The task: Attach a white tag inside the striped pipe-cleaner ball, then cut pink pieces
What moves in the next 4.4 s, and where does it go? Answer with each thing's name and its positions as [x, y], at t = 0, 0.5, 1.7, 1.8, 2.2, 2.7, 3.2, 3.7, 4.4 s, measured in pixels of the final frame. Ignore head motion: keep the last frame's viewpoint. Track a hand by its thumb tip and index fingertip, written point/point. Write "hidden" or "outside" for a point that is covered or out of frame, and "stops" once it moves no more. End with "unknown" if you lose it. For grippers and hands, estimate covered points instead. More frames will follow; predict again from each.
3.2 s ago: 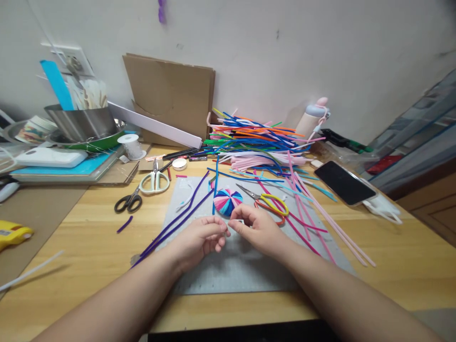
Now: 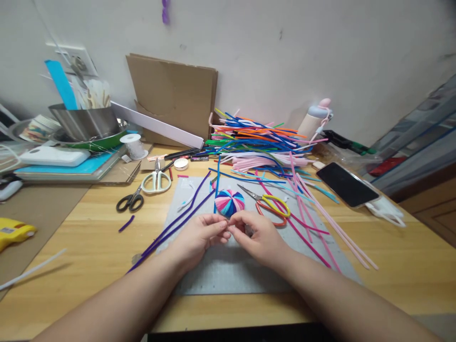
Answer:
left hand: [231, 223]/[231, 225] [229, 228]/[231, 228] [232, 223]/[226, 223] [233, 224]/[226, 225] [230, 227]/[229, 228] [225, 229]/[232, 227] [222, 225]/[226, 227] [230, 234]/[233, 241] [230, 222]/[226, 226]

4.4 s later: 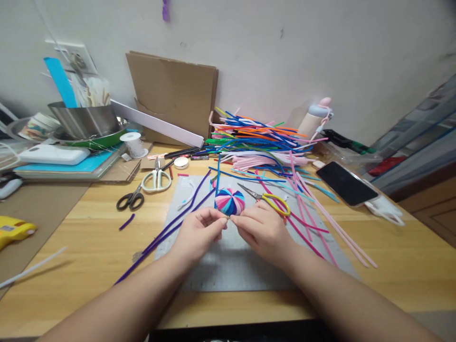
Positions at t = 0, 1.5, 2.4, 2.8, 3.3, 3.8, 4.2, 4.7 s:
left hand: [231, 220]/[226, 224] [233, 224]/[229, 228] [228, 231]/[232, 236] [234, 224]/[230, 227] [230, 220]/[228, 223] [225, 228]/[232, 230] [232, 232]/[235, 234] [235, 228]/[231, 229]

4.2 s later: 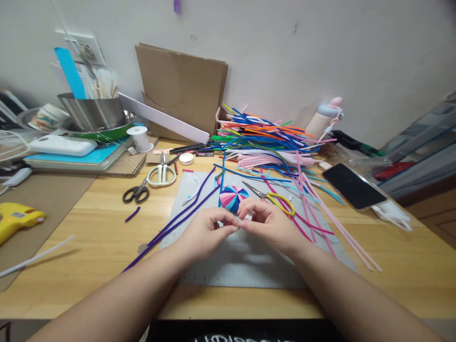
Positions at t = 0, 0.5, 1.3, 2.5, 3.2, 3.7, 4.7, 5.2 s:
left hand: [237, 228]/[241, 231] [241, 224]/[236, 226] [240, 219]/[237, 221] [236, 221]/[236, 224] [238, 221]/[236, 223] [236, 212]/[232, 213] [230, 213]/[227, 216] [236, 218]/[232, 221]
right hand: [240, 222]/[242, 222] [245, 221]/[235, 221] [240, 220]/[236, 219] [239, 220]/[239, 223] [239, 218]/[240, 222] [237, 217]/[237, 213] [233, 215]/[232, 213] [234, 218]/[236, 215]

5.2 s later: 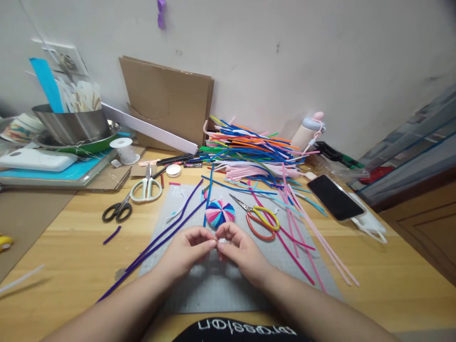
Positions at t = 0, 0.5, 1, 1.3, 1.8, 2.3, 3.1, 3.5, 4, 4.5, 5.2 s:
small white tag with metal fitting: [222, 241] [221, 245] [216, 248] [213, 248] [215, 250] [218, 249] [220, 245] [221, 244] [217, 261] [223, 279] [225, 274]
left hand: [218, 242]/[214, 244] [217, 245]/[214, 244] [218, 248]/[215, 247] [216, 252]/[216, 244] [217, 255]/[221, 248] [216, 257]/[222, 253] [213, 259]/[227, 250] [213, 260]/[226, 253] [211, 256]/[222, 248] [221, 254]/[220, 256] [220, 260]/[223, 256]
right hand: [216, 243]/[219, 238] [227, 243]/[224, 237] [220, 254]/[215, 254] [222, 247]/[220, 252] [223, 247]/[224, 252] [224, 245]/[225, 253] [227, 250]/[225, 255] [228, 248]/[226, 255] [223, 253]/[224, 260] [222, 261]/[220, 262] [223, 255]/[223, 258]

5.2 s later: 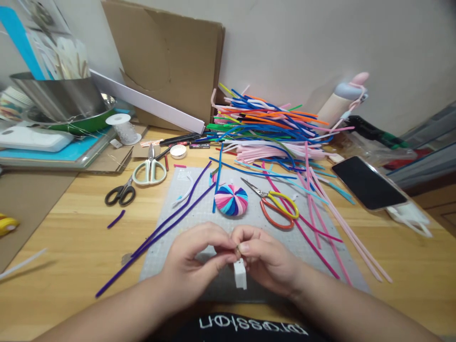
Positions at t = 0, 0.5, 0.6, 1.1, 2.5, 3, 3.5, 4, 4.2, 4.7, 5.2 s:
small white tag with metal fitting: [240, 273] [235, 272] [236, 273] [235, 272] [241, 290] [243, 292] [245, 296] [238, 292] [236, 287] [230, 280] [238, 285]
left hand: [234, 255]/[238, 251] [229, 258]/[245, 257] [228, 259]/[245, 258] [225, 260]/[242, 262] [238, 253]/[233, 251] [240, 255]/[232, 253] [239, 258]/[232, 254] [240, 253]/[232, 247] [233, 245]/[233, 240] [236, 256]/[230, 248] [238, 261]/[230, 258]
right hand: [237, 249]/[237, 251] [238, 255]/[239, 260] [238, 256]/[239, 261] [236, 256]/[238, 261] [237, 266]/[234, 267] [238, 267]/[236, 268] [240, 270]/[236, 272] [236, 267]/[234, 265] [235, 263]/[236, 265] [234, 263]/[236, 266] [237, 264]/[239, 266]

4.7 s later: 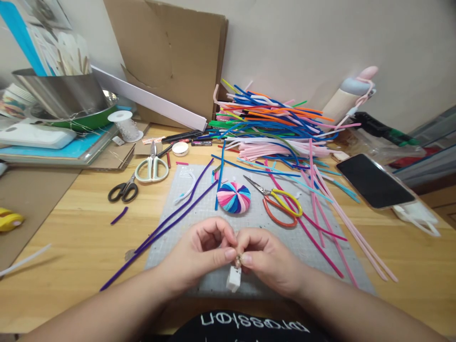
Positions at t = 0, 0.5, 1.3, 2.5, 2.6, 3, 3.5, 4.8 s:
small white tag with metal fitting: [234, 277] [242, 282] [247, 284] [245, 280] [246, 280] [243, 281] [232, 279] [240, 251]
left hand: [240, 253]/[233, 245] [241, 258]/[234, 255] [242, 259]/[235, 258] [243, 264]/[235, 261] [243, 264]/[235, 262] [241, 259]/[232, 258] [243, 255]/[229, 246] [233, 268]/[251, 269]
right hand: [237, 260]/[239, 263] [241, 262]/[242, 263] [243, 266]/[246, 266] [244, 266]/[250, 268] [244, 266]/[251, 269] [241, 267]/[250, 269] [238, 263]/[238, 270] [250, 257]/[242, 267]

